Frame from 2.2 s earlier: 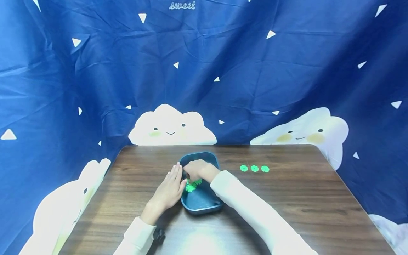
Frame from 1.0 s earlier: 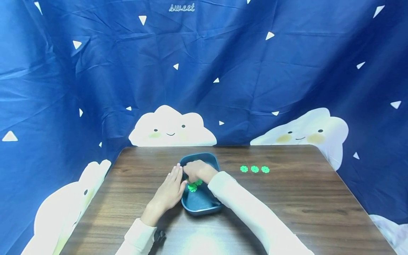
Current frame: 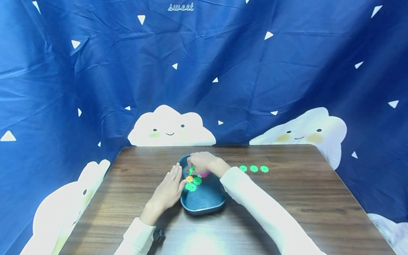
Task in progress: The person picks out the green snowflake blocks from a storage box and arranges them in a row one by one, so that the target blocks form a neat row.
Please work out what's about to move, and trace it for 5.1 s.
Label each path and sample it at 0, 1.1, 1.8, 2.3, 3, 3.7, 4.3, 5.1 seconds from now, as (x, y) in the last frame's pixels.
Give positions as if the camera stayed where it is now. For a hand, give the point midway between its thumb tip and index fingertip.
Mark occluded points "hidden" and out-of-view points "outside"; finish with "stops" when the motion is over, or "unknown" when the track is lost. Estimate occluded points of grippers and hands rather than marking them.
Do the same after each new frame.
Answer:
green snowflake block: (192, 170) (220, 160) (242, 155) (260, 158) (275, 164) (275, 168) (275, 169) hidden
right hand: (196, 170) (225, 160) (245, 155) (263, 158) (279, 165) (279, 168) (278, 167) (240, 156)

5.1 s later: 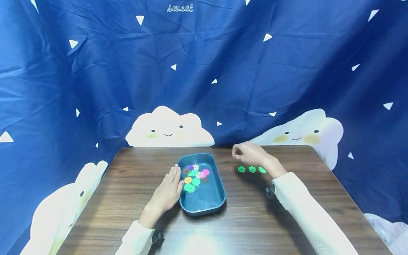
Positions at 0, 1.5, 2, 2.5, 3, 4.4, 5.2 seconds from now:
green snowflake block: (195, 173) (195, 173) hidden hidden hidden (218, 161) (252, 159)
right hand: (239, 157) (198, 168) (198, 173) (199, 171) (197, 170) (223, 161) (257, 159)

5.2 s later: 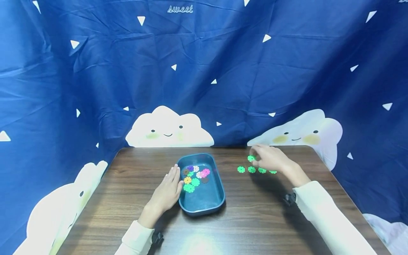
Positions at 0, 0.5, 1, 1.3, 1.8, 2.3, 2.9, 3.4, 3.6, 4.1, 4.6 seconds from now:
green snowflake block: (251, 159) (272, 161) (285, 165) (287, 166) (284, 170) stops
right hand: (256, 159) (276, 162) (289, 166) (290, 168) (288, 170) (288, 170) (285, 165) (269, 160) (262, 158) (239, 159) (217, 161)

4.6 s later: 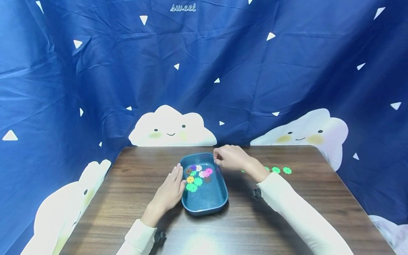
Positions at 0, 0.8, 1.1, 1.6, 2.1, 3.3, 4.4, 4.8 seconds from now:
green snowflake block: (193, 174) (193, 174) (193, 174) (193, 174) (193, 175) (194, 175) (201, 164) (211, 164)
right hand: (220, 160) (202, 167) (197, 169) (200, 174) (199, 174) (198, 174) (204, 166) (214, 166)

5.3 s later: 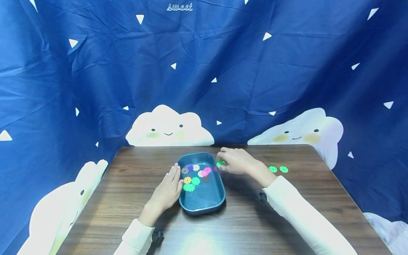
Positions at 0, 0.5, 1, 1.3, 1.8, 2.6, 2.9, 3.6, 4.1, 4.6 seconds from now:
green snowflake block: (221, 164) (232, 169) (240, 176) (242, 181) stops
right hand: (224, 164) (235, 169) (243, 177) (246, 182) stops

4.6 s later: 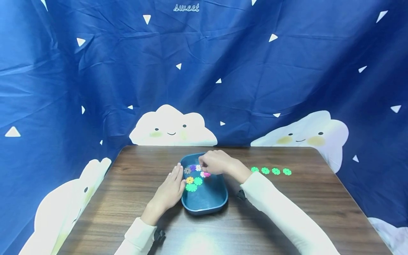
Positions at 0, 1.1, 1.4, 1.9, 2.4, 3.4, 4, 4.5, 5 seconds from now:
green snowflake block: (198, 181) (198, 182) (197, 182) hidden hidden (196, 174) (206, 169) (220, 170) (240, 171)
right hand: (208, 169) (202, 180) (201, 179) (199, 178) (200, 180) (200, 174) (209, 172) (225, 170) (245, 170)

